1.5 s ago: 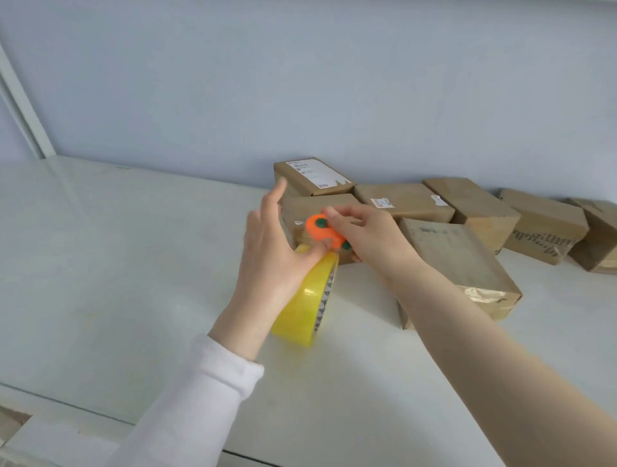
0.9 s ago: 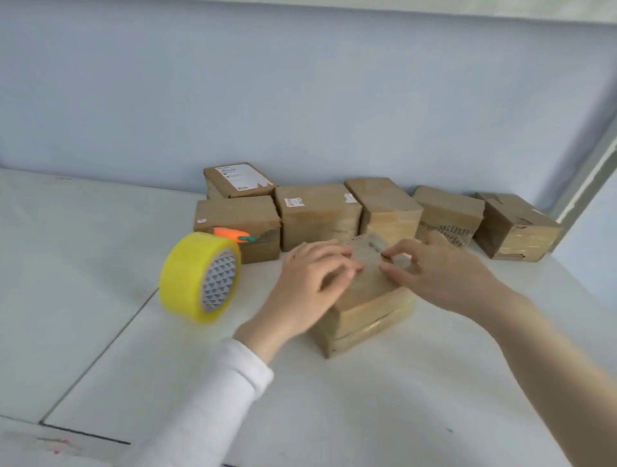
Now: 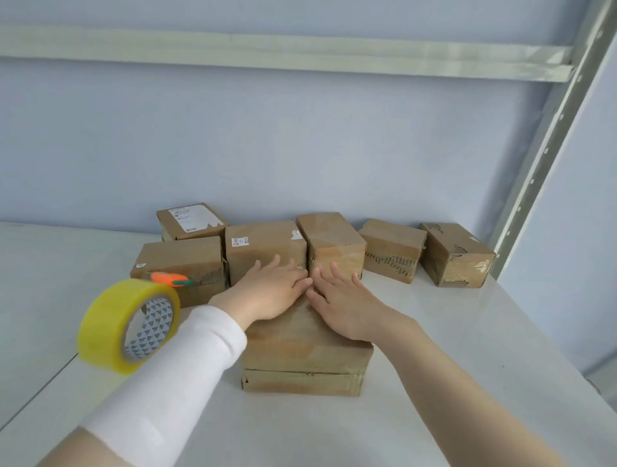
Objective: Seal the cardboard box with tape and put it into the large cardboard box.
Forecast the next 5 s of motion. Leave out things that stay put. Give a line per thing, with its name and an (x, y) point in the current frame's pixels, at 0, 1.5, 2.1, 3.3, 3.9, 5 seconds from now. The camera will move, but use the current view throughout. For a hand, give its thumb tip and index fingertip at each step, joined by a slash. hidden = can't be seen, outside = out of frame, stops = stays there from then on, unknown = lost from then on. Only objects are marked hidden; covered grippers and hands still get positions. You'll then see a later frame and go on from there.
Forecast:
small taped cardboard box: (307, 347) (319, 322) (312, 329) (313, 351) (313, 349) hidden
left hand: (309, 276)/(313, 267) (314, 269)/(315, 252) (279, 339)/(264, 278) (317, 279)/(323, 261) (299, 261)/(303, 251) outside
right hand: (307, 287)/(311, 264) (329, 275)/(331, 252) (353, 356)/(362, 300) (322, 284)/(324, 256) (331, 280)/(346, 258) unknown

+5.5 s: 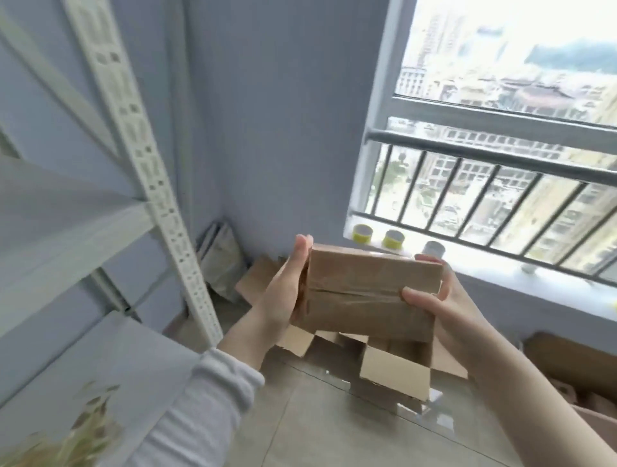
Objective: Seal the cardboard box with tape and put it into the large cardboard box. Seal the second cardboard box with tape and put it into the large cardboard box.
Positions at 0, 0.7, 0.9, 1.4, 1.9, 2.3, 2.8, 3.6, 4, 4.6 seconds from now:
small taped cardboard box: (371, 293) (461, 282) (452, 283) (424, 307) (406, 336) (407, 337) (408, 335) (408, 335) (408, 335) hidden
left hand: (307, 240)/(336, 241) (437, 270)/(428, 270) (433, 281)/(423, 276) (415, 312)/(408, 310) (400, 341)/(393, 338) (400, 346)/(393, 341) (402, 325)/(399, 325) (403, 203)/(410, 202) (299, 227)/(306, 217) outside
right hand: (404, 297)/(407, 257) (492, 295)/(502, 298) (449, 292)/(463, 301) (431, 318)/(431, 325) (411, 346)/(409, 349) (411, 348)/(409, 353) (405, 323)/(403, 335) (416, 227)/(391, 251) (387, 267)/(350, 298) unknown

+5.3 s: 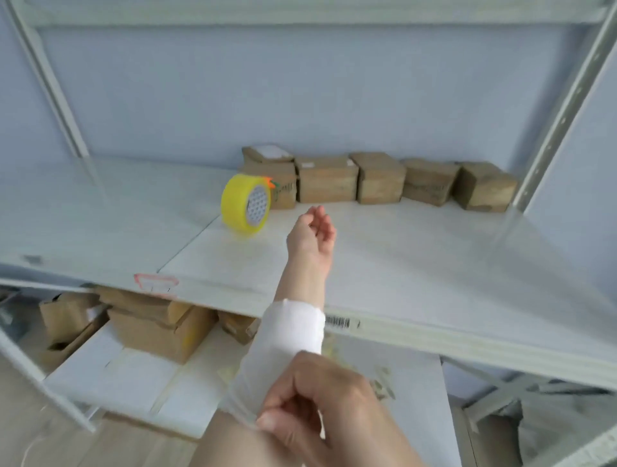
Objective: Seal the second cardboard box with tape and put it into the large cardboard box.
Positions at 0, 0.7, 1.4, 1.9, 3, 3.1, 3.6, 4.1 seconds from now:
small cardboard box with white stickers and a hole: (326, 179) (326, 179) (327, 177) (351, 124) (374, 164) (370, 166) (364, 179) (357, 166)
left hand: (315, 215)/(317, 208) (311, 144)/(315, 137) (341, 182)/(338, 157) (358, 113)/(350, 99) (350, 150)/(352, 153) (344, 149)/(337, 156) (336, 173)/(319, 168) (357, 139)/(356, 139)
right hand: (252, 414)/(261, 403) (290, 241)/(297, 246) (349, 174)/(345, 180) (355, 151)/(359, 159) (402, 164)/(397, 161) (397, 166)/(397, 160) (389, 193)/(405, 184) (394, 157)/(406, 128)

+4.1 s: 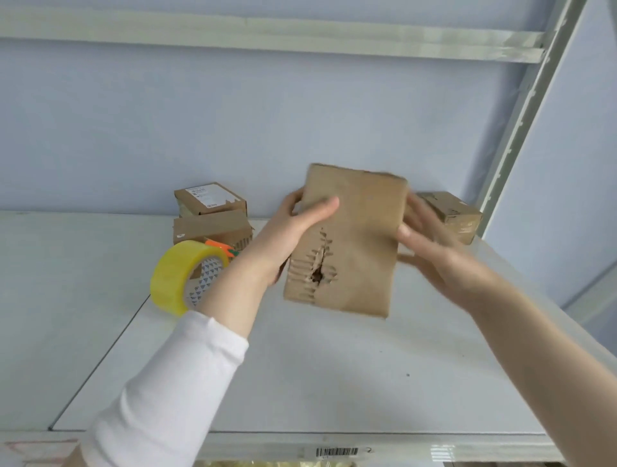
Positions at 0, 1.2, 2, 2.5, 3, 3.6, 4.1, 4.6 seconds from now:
yellow tape roll: (189, 279) (186, 280) (139, 302) (176, 286) (312, 252) (329, 246) (315, 230) (327, 222)
orange carrot-shaped cutter: (221, 247) (221, 247) (181, 248) (229, 216) (399, 194) (397, 308) stops
small cardboard box with white stickers and a hole: (347, 241) (346, 289) stops
left hand: (341, 203)/(332, 193) (187, 229)/(183, 236) (171, 264)/(173, 256) (220, 226)/(196, 241) (312, 185)/(295, 200) (310, 183)/(307, 192) (312, 177)/(297, 168) (330, 169)/(328, 179)
right hand: (392, 227)/(393, 182) (303, 211)/(299, 202) (181, 238)/(180, 238) (237, 204)/(243, 205) (406, 189)/(399, 188) (396, 267)/(399, 252) (326, 259)/(331, 221) (326, 250)/(321, 241)

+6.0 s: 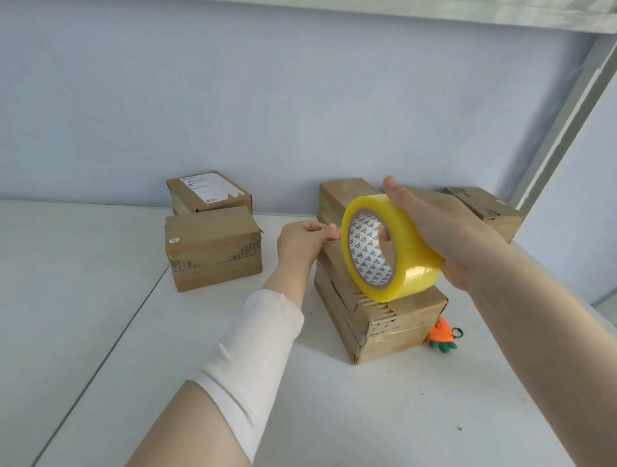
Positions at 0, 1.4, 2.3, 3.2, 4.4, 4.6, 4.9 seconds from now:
yellow tape roll: (390, 247) (402, 257) (450, 390) (437, 382) (443, 263) (362, 192) (335, 171)
small cardboard box with white stickers and a hole: (378, 306) (375, 311) (379, 294) (377, 297) (393, 324) (366, 287) (346, 273)
left hand: (335, 229)/(334, 233) (341, 238)/(342, 245) (350, 215)/(341, 217) (403, 283)/(415, 250) (349, 254)/(361, 252) (317, 211)/(332, 226) (302, 201)/(316, 219)
right hand: (384, 174)/(377, 218) (429, 241)/(389, 256) (473, 364)/(428, 366) (449, 345)/(408, 353) (462, 173)/(399, 234) (364, 133)/(335, 174) (330, 148)/(315, 176)

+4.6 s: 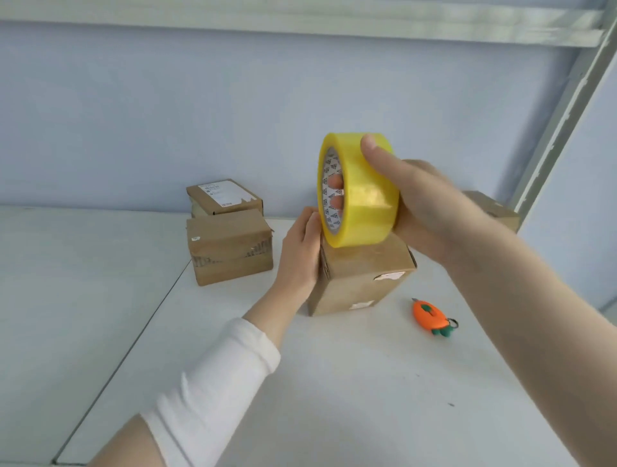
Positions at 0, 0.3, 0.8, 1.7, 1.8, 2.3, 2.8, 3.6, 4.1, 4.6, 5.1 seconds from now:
yellow tape roll: (358, 190) (337, 174) (357, 196) (374, 209) (370, 207) (393, 160) (326, 214) (372, 292) (372, 325) (378, 220) (344, 185)
small cardboard box with white stickers and a hole: (362, 268) (351, 265) (349, 266) (344, 261) (347, 261) (366, 220) (349, 283) (332, 270) (342, 265) (343, 257) (350, 247)
left hand: (322, 209)/(335, 223) (309, 203)/(321, 219) (312, 212)/(313, 221) (339, 220)/(331, 207) (342, 224)/(330, 206) (335, 177)/(330, 164) (295, 226)/(310, 235) (292, 232)/(306, 233) (338, 317)/(339, 259) (354, 295)/(314, 201) (359, 257)/(288, 179)
right hand: (357, 141)/(335, 175) (332, 155)/(319, 179) (364, 181)/(346, 210) (384, 151)/(358, 202) (379, 149)/(357, 199) (440, 100)/(399, 161) (325, 187)/(313, 207) (379, 259)/(374, 293) (371, 284)/(364, 319) (387, 154)/(358, 195) (343, 127)/(317, 159)

